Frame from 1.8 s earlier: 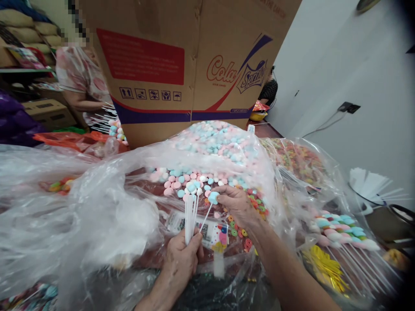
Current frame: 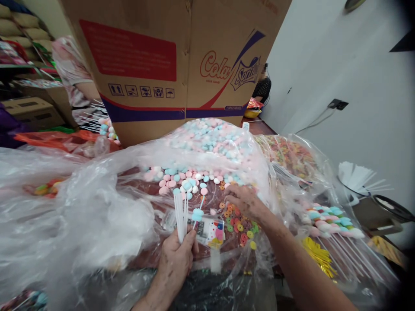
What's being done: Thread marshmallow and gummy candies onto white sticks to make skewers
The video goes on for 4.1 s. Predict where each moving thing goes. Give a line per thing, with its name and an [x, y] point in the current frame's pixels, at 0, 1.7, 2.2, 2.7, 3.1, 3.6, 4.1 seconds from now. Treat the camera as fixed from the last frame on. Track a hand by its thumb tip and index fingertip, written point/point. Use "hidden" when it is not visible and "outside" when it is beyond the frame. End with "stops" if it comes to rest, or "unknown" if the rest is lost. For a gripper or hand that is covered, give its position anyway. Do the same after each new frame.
orange gummy ring: hidden [212, 197] [210, 200] [201, 210] stops
right hand: [227, 197]/[225, 200] [212, 196]/[210, 193] [211, 201]/[208, 198] [214, 197]/[206, 194] [205, 192]/[206, 193] [204, 183]/[200, 183] [216, 188]/[213, 190]

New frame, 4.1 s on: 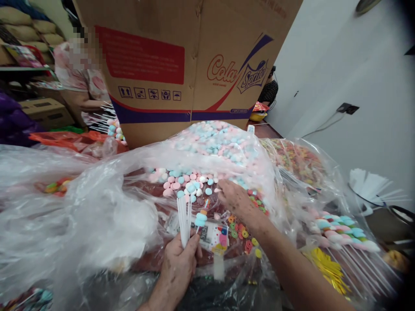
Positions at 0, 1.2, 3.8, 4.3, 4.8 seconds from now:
bundle of white sticks: [185, 222] [184, 222] [194, 222] [191, 221] [186, 221]
pink and blue marshmallow: hidden [209, 199] [216, 202] [210, 207] [203, 216]
left hand: [201, 232]/[199, 240] [202, 232]/[199, 239] [205, 234]/[201, 247] [205, 234]/[200, 250] [202, 232]/[197, 253]
right hand: [221, 192]/[217, 193] [217, 199]/[210, 198] [216, 201]/[213, 195] [214, 209]/[204, 202] [211, 216]/[200, 207]

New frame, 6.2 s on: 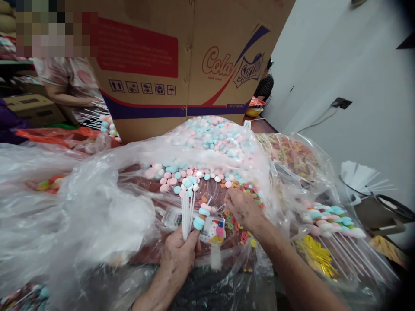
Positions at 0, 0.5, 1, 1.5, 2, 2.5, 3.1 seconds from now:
orange gummy ring: hidden [217, 196] [209, 204] [206, 204] stops
right hand: [229, 200]/[226, 204] [219, 199]/[215, 198] [215, 205]/[207, 202] [218, 188]/[212, 189] [217, 180]/[214, 180] [214, 184]/[209, 184] [212, 187]/[210, 186]

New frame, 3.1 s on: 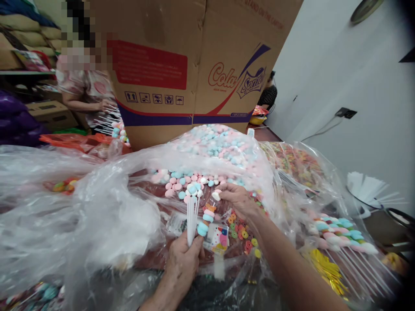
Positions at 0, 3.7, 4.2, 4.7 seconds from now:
bundle of white sticks: [192, 222] [185, 213] [164, 215] [165, 216]
right hand: [216, 194]/[214, 193] [195, 297]/[198, 239] [203, 195]/[195, 196] [181, 189]/[180, 188]

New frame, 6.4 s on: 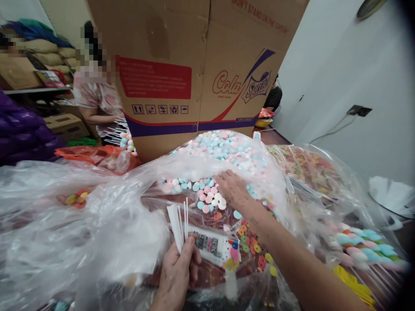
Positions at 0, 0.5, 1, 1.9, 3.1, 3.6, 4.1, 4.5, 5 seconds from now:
bundle of white sticks: [178, 228] [179, 229] [180, 229] [198, 236] [200, 228] [200, 229] [201, 229] [202, 229] [212, 234]
left hand: [194, 234]/[197, 253] [196, 235]/[197, 258] [196, 237]/[198, 247] [215, 247]/[209, 269] [216, 241]/[214, 265] [216, 241]/[214, 264] [216, 241]/[215, 264] [218, 241]/[216, 261] [227, 248]/[221, 269]
right hand: [217, 187]/[214, 185] [217, 194]/[214, 194] [224, 208]/[222, 210] [209, 235]/[210, 244] [240, 207]/[239, 208] [246, 211]/[241, 213] [243, 218]/[237, 219] [240, 217]/[234, 220] [241, 208]/[243, 208]

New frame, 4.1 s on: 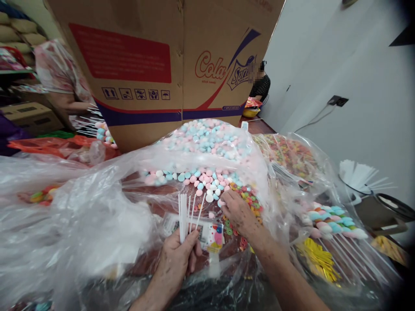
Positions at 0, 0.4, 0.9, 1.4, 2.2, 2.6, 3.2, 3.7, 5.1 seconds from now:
bundle of white sticks: [184, 218] [185, 217] [194, 222] [195, 221] [193, 221] [188, 221] [190, 221] [191, 221] [197, 223]
blue and pink marshmallow: [221, 203] [219, 203] [222, 196] [222, 195] [214, 202] [200, 222] [204, 219] [205, 218] [209, 220]
left hand: [198, 227]/[198, 249] [200, 227]/[198, 246] [208, 233]/[202, 252] [206, 234]/[203, 252] [206, 233]/[200, 253] [202, 232]/[199, 245] [202, 233]/[200, 251] stops
right hand: [227, 204]/[221, 206] [224, 204]/[218, 207] [223, 194]/[225, 194] [223, 193]/[223, 193] [216, 205]/[209, 198] [207, 220]/[194, 215] [231, 198]/[230, 200] unknown

